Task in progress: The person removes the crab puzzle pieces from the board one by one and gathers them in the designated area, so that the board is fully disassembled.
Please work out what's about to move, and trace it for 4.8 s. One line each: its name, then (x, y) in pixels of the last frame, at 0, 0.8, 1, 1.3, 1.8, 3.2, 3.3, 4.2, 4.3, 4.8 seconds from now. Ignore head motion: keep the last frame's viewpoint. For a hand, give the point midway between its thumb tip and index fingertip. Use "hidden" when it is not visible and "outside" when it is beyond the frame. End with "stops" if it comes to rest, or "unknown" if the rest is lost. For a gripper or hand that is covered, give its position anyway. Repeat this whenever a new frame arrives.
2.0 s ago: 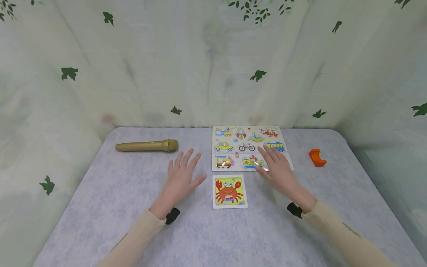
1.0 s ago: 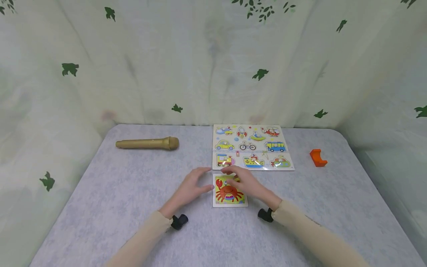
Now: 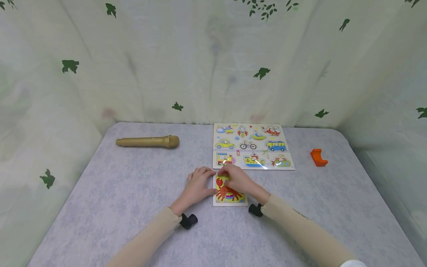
crab claw puzzle piece: (220, 181) (220, 181) (220, 181) (220, 179) (230, 176) (257, 181) stops
right hand: (214, 179) (215, 179) (215, 178) (214, 177) (225, 172) (247, 174) (243, 174) (221, 181) stops

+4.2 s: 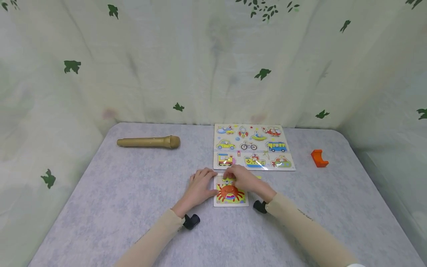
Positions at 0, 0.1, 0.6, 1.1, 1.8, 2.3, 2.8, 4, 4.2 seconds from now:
crab eyes puzzle piece: (229, 180) (229, 180) (229, 180) (229, 179) (229, 179) (229, 179) (228, 179) (263, 171) (269, 176)
left hand: (212, 182) (212, 182) (212, 182) (212, 182) (212, 182) (212, 182) (217, 182) (222, 193) (222, 195)
right hand: (222, 181) (222, 181) (222, 181) (222, 179) (223, 178) (223, 178) (223, 179) (258, 169) (262, 173)

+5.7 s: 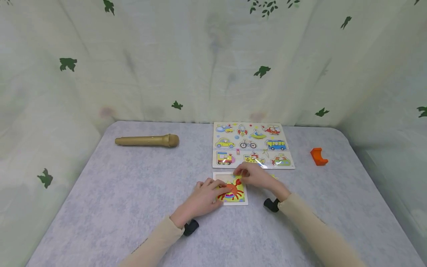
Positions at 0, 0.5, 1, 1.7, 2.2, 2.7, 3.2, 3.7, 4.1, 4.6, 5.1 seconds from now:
crab claw puzzle piece: (238, 181) (238, 181) (238, 181) (239, 181) (240, 178) (259, 174) (288, 178) stops
right hand: (231, 177) (230, 178) (231, 177) (229, 176) (233, 175) (251, 169) (277, 174) (277, 174) (277, 174) (244, 180) (232, 187)

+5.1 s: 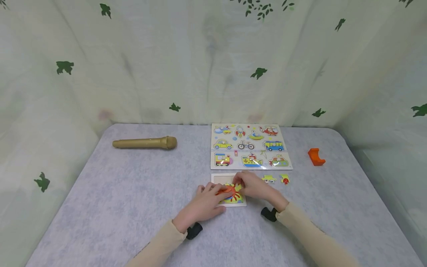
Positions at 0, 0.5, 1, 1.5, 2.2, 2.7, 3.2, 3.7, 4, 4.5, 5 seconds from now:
crab upper legs puzzle piece: (238, 189) (238, 189) (237, 188) (237, 188) (238, 188) (246, 177) (272, 182) (289, 193) stops
right hand: (230, 188) (231, 188) (231, 187) (231, 187) (232, 187) (240, 176) (266, 180) (283, 190) (284, 191) (278, 187) (230, 186)

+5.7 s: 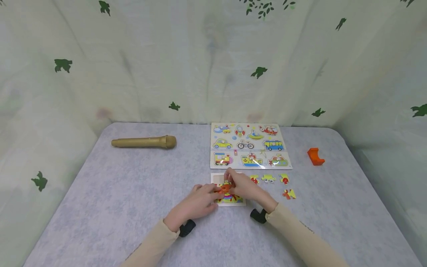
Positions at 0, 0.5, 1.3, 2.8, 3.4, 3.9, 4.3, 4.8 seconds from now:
crab body puzzle piece: (226, 188) (231, 184) (275, 192) stops
left hand: (214, 201) (215, 201) (215, 200) (207, 201) stops
right hand: (220, 186) (225, 181) (268, 186) (216, 186) stops

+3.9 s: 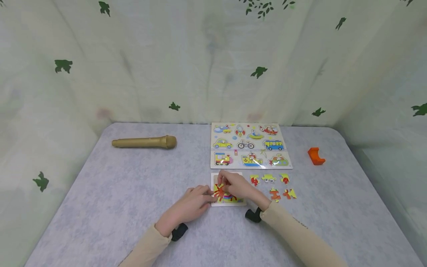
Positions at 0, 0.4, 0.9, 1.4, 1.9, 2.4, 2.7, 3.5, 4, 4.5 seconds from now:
crab upper legs puzzle piece: (220, 189) (220, 190) (219, 189) (221, 184) (240, 176) (259, 193) (259, 195) hidden hidden hidden
left hand: (207, 202) (207, 202) (205, 202) (205, 202) (206, 201) (208, 201) (211, 199) (220, 202) stops
right hand: (215, 186) (215, 186) (215, 186) (218, 180) (235, 174) (254, 189) (254, 192) (232, 194) (232, 194) (235, 190)

